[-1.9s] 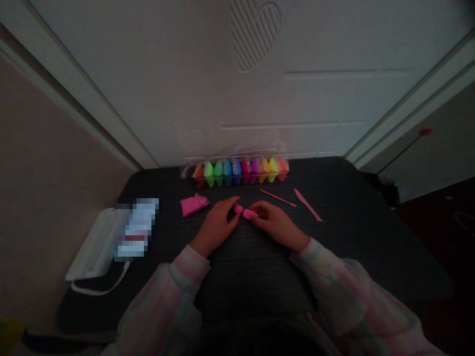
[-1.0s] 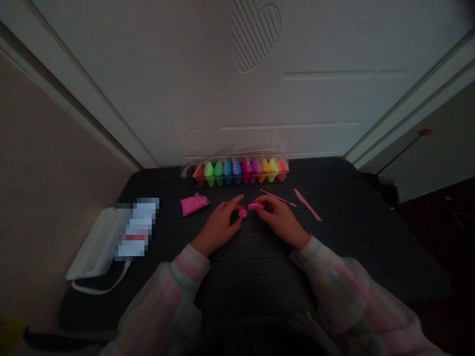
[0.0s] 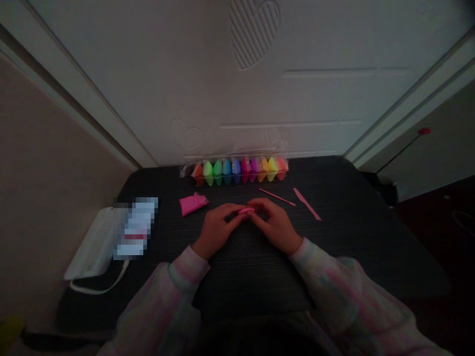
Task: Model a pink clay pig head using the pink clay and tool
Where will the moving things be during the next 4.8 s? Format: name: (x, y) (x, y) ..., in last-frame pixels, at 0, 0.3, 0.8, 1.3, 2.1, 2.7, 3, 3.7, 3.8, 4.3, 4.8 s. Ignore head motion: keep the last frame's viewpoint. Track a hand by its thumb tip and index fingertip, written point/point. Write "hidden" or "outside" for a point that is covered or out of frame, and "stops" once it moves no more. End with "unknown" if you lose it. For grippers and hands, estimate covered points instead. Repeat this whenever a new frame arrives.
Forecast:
flattened pink clay piece: (246, 210) (245, 209) (242, 206) (240, 203) (224, 199) (223, 202) (225, 202) (234, 207) stops
small pink clay ear piece: hidden hidden hidden hidden hidden hidden hidden hidden hidden (268, 189) (241, 207)
left hand: (246, 216)/(248, 210) (244, 213)/(245, 208) (241, 209)/(241, 203) (243, 211)/(241, 200) (226, 197)/(226, 195) (226, 203)/(228, 194) (227, 202)/(227, 193) (239, 208)/(236, 204) (240, 209)/(235, 205) (231, 202)/(225, 198) (239, 209)/(235, 204)
right hand: (249, 214)/(246, 207) (249, 212)/(246, 209) (248, 211)/(241, 203) (246, 211)/(242, 206) (242, 221)/(241, 206) (244, 213)/(241, 204) (243, 211)/(242, 199) (241, 213)/(238, 211) (241, 214)/(237, 212) (270, 189)/(268, 188) (242, 212)/(238, 207)

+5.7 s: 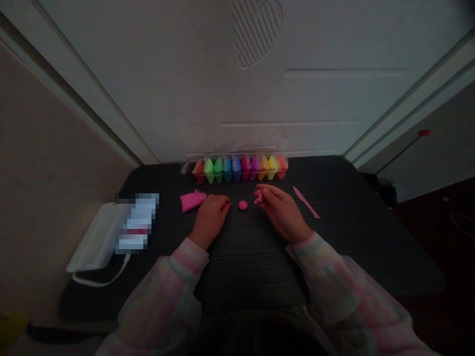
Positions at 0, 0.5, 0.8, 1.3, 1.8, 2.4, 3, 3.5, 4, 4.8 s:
small pink clay ear piece: (259, 197) (258, 198) (263, 197) (254, 201) (256, 198) (258, 193) (244, 208) (243, 214) (240, 224) (251, 205)
left hand: (232, 206)/(234, 207) (230, 205)/(230, 204) (231, 203)/(230, 203) (230, 202)/(230, 201) (230, 201)/(230, 199) (230, 201)/(231, 198) (244, 210)/(247, 216) (245, 214)/(241, 223) (240, 223)/(238, 228) (222, 204)/(227, 198)
right hand: (262, 191)/(258, 187) (259, 193)/(253, 197) (256, 196)/(260, 203) (257, 196)/(249, 192) (271, 186)/(266, 204) (261, 191)/(256, 188) (246, 213)/(242, 211) (245, 218)/(240, 216) (244, 228)/(244, 229) (252, 205)/(247, 203)

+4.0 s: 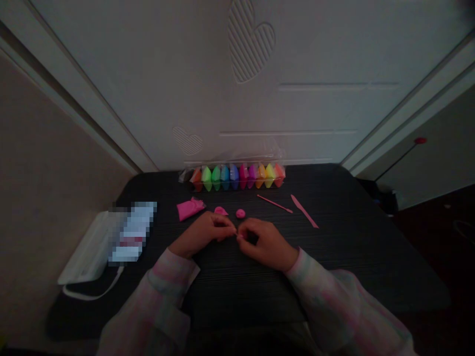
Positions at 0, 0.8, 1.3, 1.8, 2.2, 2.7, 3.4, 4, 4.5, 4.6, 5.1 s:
small pink clay ear piece: (237, 233) (248, 214) hidden hidden hidden hidden hidden hidden hidden hidden hidden
left hand: (237, 232)/(235, 238) (219, 212)/(225, 206) (221, 211)/(219, 211) (223, 212)/(218, 210) (222, 209)/(218, 204) (221, 207)/(220, 202) (239, 218)/(241, 213) (233, 214)/(235, 209) stops
right hand: (241, 238)/(240, 239) (249, 214)/(244, 212) (250, 210)/(255, 216) (258, 203)/(253, 214) (256, 206)/(254, 209) (257, 203)/(252, 205) (250, 211)/(252, 213) (253, 222)/(249, 214) (251, 232)/(248, 217) stops

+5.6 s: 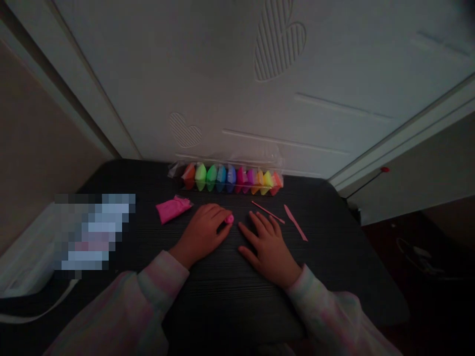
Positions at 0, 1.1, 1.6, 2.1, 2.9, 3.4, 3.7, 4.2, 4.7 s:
pink clay ball (pig head): (230, 219) (230, 220) (230, 221) (230, 220) (228, 219) (241, 185) (277, 161) hidden hidden
small pink clay ear piece: hidden hidden hidden hidden hidden (289, 178) (352, 154) hidden hidden
left hand: (230, 225)/(233, 218) (230, 225)/(233, 218) (231, 225)/(234, 218) (230, 225)/(234, 218) (229, 223)/(234, 215) (241, 195)/(242, 181) (259, 186)/(262, 155) (255, 224)/(300, 180) unknown
right hand: (242, 244)/(241, 222) (241, 245)/(241, 222) (241, 246)/(240, 223) (244, 245)/(241, 222) (247, 220)/(244, 220) (288, 178)/(278, 171) (358, 148)/(342, 140) unknown

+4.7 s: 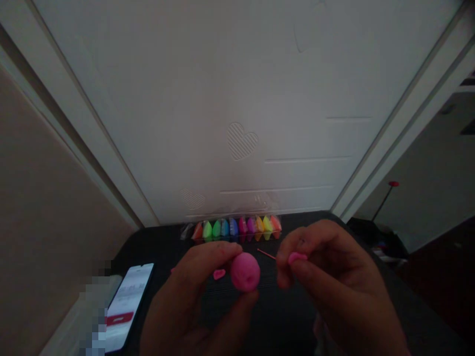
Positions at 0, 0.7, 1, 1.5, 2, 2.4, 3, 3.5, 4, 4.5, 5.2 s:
pink clay ball (pig head): (245, 272) (248, 279) (248, 279) (250, 279) (249, 279) (249, 279) (249, 278) (250, 284) stops
small pink clay ear piece: (297, 258) (278, 259) (289, 252) (286, 257) (286, 245) (281, 251) (278, 257) (278, 281) (277, 278) (275, 281) (273, 282)
left hand: (239, 294)/(237, 252) (243, 304)/(245, 266) (247, 297)/(246, 265) (250, 299)/(250, 268) (245, 296)/(250, 264) (242, 299)/(249, 268) (244, 299)/(249, 266) (247, 305)/(249, 266) (250, 308)/(254, 273) (253, 311)/(255, 274) (254, 310)/(254, 274)
right hand: (288, 265)/(301, 259) (278, 270)/(276, 260) (288, 263)/(288, 255) (282, 261)/(288, 252) (285, 251)/(286, 239) (281, 258)/(283, 247) (274, 267)/(271, 247) (274, 294)/(266, 280) (272, 292)/(271, 279) (271, 294)/(265, 283) (275, 296)/(264, 280)

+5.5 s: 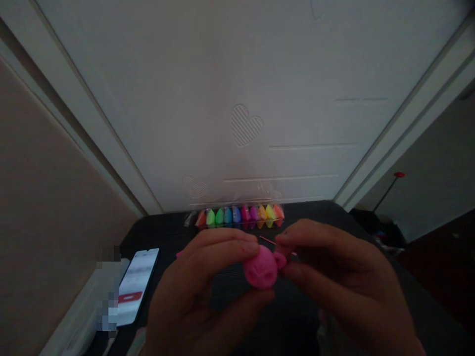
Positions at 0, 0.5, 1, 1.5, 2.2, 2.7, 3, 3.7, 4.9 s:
pink clay ball (pig head): (260, 267) (260, 269) (261, 269) (262, 271) (262, 270) (264, 272) (263, 271) (255, 253) (262, 266)
small pink clay ear piece: (280, 260) (281, 261) (280, 260) (280, 261) (280, 260) (282, 264) (282, 264) (271, 245) (281, 254)
left hand: (260, 290)/(262, 255) (260, 290)/(262, 253) (263, 295)/(259, 256) (266, 296)/(262, 260) (270, 293)/(265, 253) (267, 297)/(266, 258) (269, 295)/(267, 258) (247, 269)/(249, 232) (255, 279)/(265, 250)
right hand: (282, 270)/(278, 246) (281, 270)/(274, 259) (285, 269)/(281, 250) (281, 266)/(279, 263) (284, 268)/(281, 265) (285, 274)/(280, 259) (283, 270)/(275, 264) (278, 254)/(270, 240) (281, 258)/(276, 252)

